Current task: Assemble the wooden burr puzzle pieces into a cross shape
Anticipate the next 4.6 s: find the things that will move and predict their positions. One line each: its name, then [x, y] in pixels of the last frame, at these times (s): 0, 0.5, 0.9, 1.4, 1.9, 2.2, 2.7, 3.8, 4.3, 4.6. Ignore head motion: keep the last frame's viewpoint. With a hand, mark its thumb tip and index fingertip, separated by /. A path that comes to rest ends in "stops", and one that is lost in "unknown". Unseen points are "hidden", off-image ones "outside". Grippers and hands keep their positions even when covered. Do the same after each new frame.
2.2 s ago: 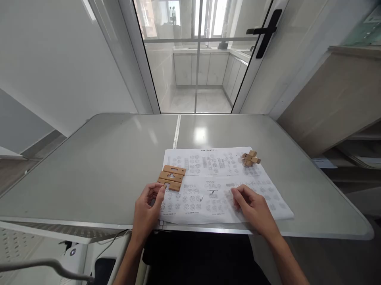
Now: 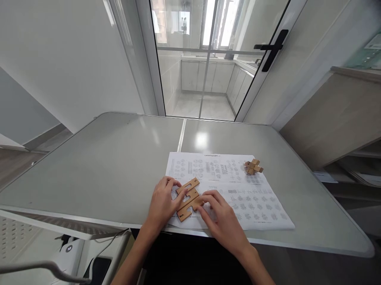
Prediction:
wooden slat with closed slot: [188, 187] [188, 186] [184, 184] [179, 180] [184, 182] [186, 183] stops
notched wooden slat: [190, 208] [189, 208] [189, 209] [191, 208] [196, 194] [195, 195] [197, 196] [195, 198] stops
left hand: [185, 188]/[181, 188] [183, 188]/[179, 192] [179, 186]/[176, 190] [173, 183]/[175, 184] [178, 188]/[179, 186] [181, 190]/[183, 189] [184, 194]/[186, 191] [180, 191]/[179, 189] [180, 193]/[179, 195] [182, 194]/[180, 196]
right hand: [201, 207]/[197, 205] [197, 207]/[194, 197] [195, 210]/[193, 200] [193, 213]/[192, 213] [200, 197]/[195, 204] [199, 198]/[195, 206] [200, 197]/[195, 205] [194, 207]/[193, 221] [196, 208]/[195, 226] [195, 206]/[195, 225]

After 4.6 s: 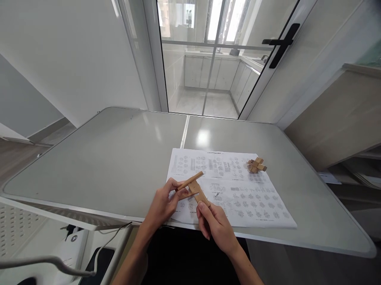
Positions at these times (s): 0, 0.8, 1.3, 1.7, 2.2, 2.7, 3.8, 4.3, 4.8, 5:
wooden slat with closed slot: [190, 180] [200, 193] [200, 192] [200, 192] [199, 191] [200, 191] stops
left hand: [185, 190]/[183, 191] [192, 197]/[193, 195] [191, 198]/[194, 191] [190, 197]/[194, 192] [190, 197]/[193, 192] [190, 197]/[195, 191] [191, 198]/[196, 193] [192, 200]/[197, 194] [191, 199]/[195, 193] [192, 199]/[195, 191]

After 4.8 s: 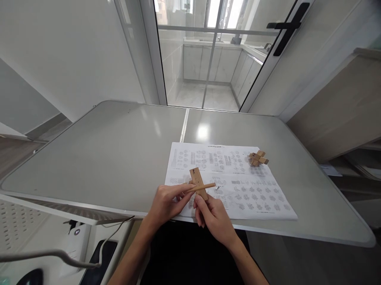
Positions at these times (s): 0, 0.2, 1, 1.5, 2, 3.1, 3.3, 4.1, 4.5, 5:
wooden slat with closed slot: [201, 188] [202, 186] [211, 180] [212, 180] [212, 179] [217, 180] [217, 180] [213, 183] [215, 191] [216, 192]
notched wooden slat: hidden hidden [182, 182] [185, 175] [178, 185] [216, 186] [218, 186] [219, 187] [220, 191] [221, 192]
notched wooden slat: [199, 185] [201, 184] [211, 178] [211, 177] [210, 177] [217, 175] [217, 176] [218, 178] [215, 184] [215, 186]
left hand: [191, 193]/[195, 188] [192, 193]/[194, 185] [177, 184]/[175, 185] [181, 179]/[182, 181] [176, 174]/[179, 189] [202, 184]/[205, 185] [205, 184]/[207, 186] [206, 190]/[211, 186] [210, 192]/[210, 197] [210, 190]/[209, 199]
right hand: [196, 195]/[195, 211] [198, 193]/[195, 207] [210, 186]/[203, 199] [209, 185]/[203, 199] [209, 185]/[202, 199] [223, 188]/[220, 205] [224, 189]/[222, 206] [226, 190]/[228, 209] [224, 196]/[228, 216] [224, 198]/[227, 218]

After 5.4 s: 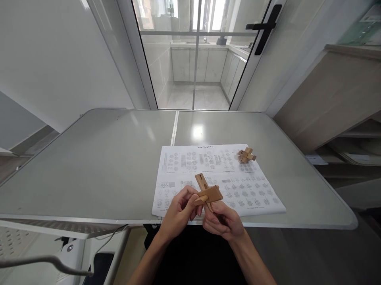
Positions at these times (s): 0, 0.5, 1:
right hand: [212, 204]/[217, 224] [208, 209]/[213, 230] [211, 208]/[217, 231]

